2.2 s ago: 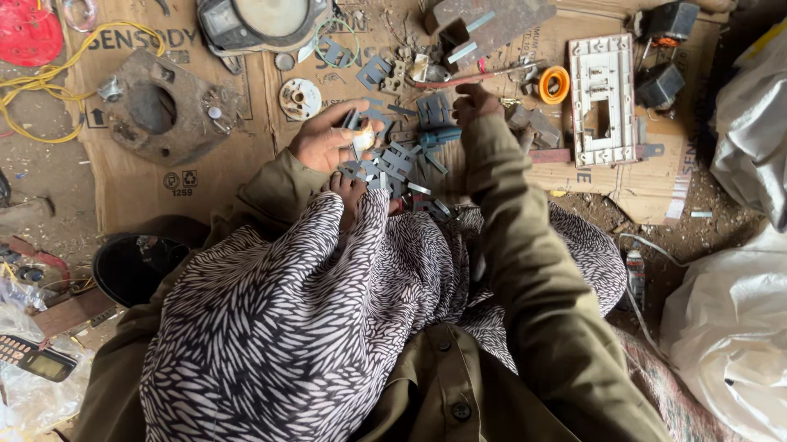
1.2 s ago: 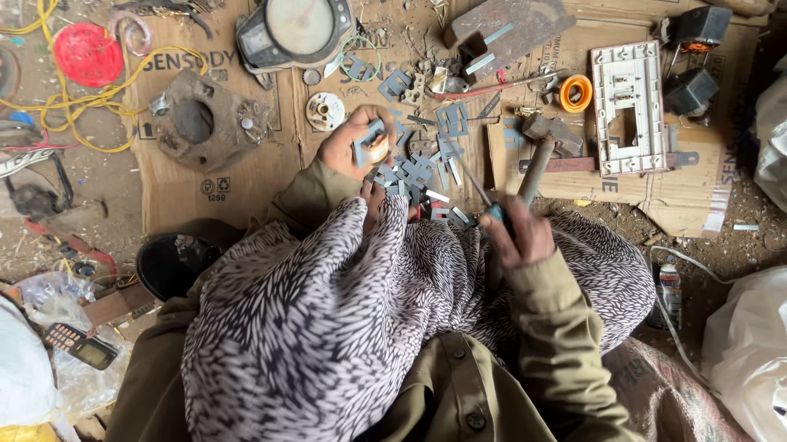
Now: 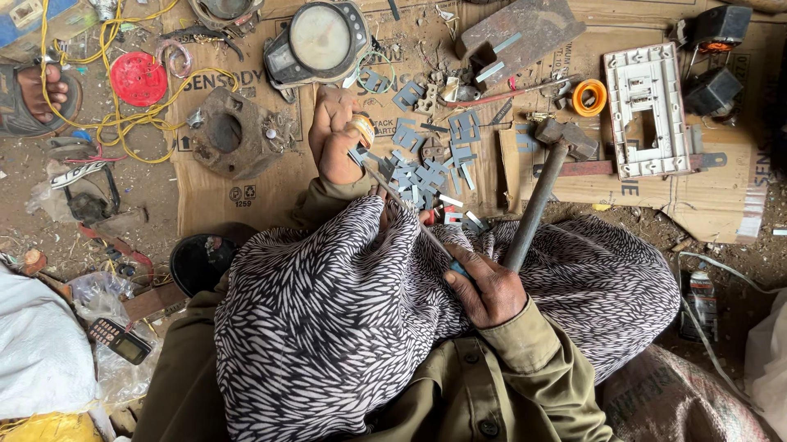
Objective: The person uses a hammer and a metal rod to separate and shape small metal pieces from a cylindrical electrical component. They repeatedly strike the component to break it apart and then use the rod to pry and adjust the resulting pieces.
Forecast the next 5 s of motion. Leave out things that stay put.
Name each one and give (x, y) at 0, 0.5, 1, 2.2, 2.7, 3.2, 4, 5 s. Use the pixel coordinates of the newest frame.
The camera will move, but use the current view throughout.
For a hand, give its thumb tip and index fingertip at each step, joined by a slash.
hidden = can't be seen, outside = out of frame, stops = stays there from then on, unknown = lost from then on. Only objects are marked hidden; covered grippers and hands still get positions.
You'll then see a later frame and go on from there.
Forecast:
small transformer coil with grey metal plates: (359, 134) (357, 132) (361, 143) (366, 159) (378, 164) (383, 172) (400, 195) hidden
long screwdriver with teal handle: (421, 223) (403, 225) (403, 217) (456, 231) (453, 226) (441, 221) (460, 285) hidden
left hand: (351, 137)/(341, 125) (349, 140)/(337, 136) (336, 104)/(349, 109) (360, 117)/(379, 95) (379, 126)/(401, 113) (391, 133)/(419, 141) (408, 187)/(418, 161) (570, 169)/(586, 145)
right hand: (449, 278)/(451, 246) (422, 283)/(425, 254) (429, 271)/(433, 239) (485, 277)/(491, 253) (479, 266)/(481, 245) (465, 257)/(454, 258) (472, 302)/(466, 313) unknown

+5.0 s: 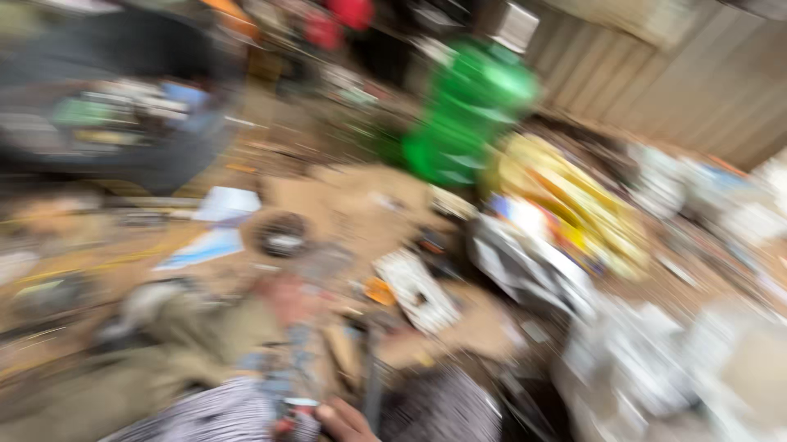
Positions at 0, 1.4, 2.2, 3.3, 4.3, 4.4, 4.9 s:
small transformer coil with grey metal plates: hidden (251, 355) (243, 294) (334, 302) (193, 288) (194, 286) (204, 284)
long screwdriver with teal handle: hidden (263, 297) (284, 264) (334, 255) (240, 348) (241, 346) (243, 342)
left hand: (302, 281)/(299, 262) (247, 339)/(251, 343) (228, 273)/(257, 277) (163, 298)/(173, 289) (178, 269)/(175, 263) (174, 265)/(183, 263) (186, 265)/(201, 263)

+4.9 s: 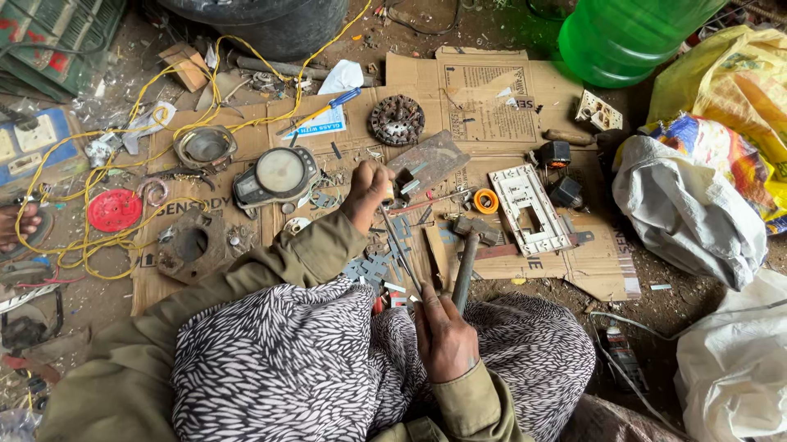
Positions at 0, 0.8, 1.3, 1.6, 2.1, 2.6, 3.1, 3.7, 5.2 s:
small transformer coil with grey metal plates: (386, 193) (391, 208) (388, 217) (394, 231) (416, 237) (418, 235) (406, 250) (396, 254) (417, 231)
long screwdriver with teal handle: (402, 255) (416, 246) (444, 242) (473, 248) (428, 194) (441, 183) (445, 206) (440, 214) (436, 220)
left hand: (382, 169)/(390, 173) (412, 232)/(398, 189) (398, 232)/(407, 199) (396, 239)/(413, 179) (402, 253)/(420, 193) (393, 241)/(430, 202) (408, 245)/(427, 221) (388, 254)/(418, 228) (418, 240)/(424, 223)
right hand: (419, 305)/(426, 281) (434, 294)/(437, 269) (477, 279)/(467, 252) (472, 263)/(468, 261) (407, 250)/(421, 220) (412, 239)/(421, 225) (427, 245)/(430, 241) (414, 264)/(419, 265) (419, 258)/(419, 256)

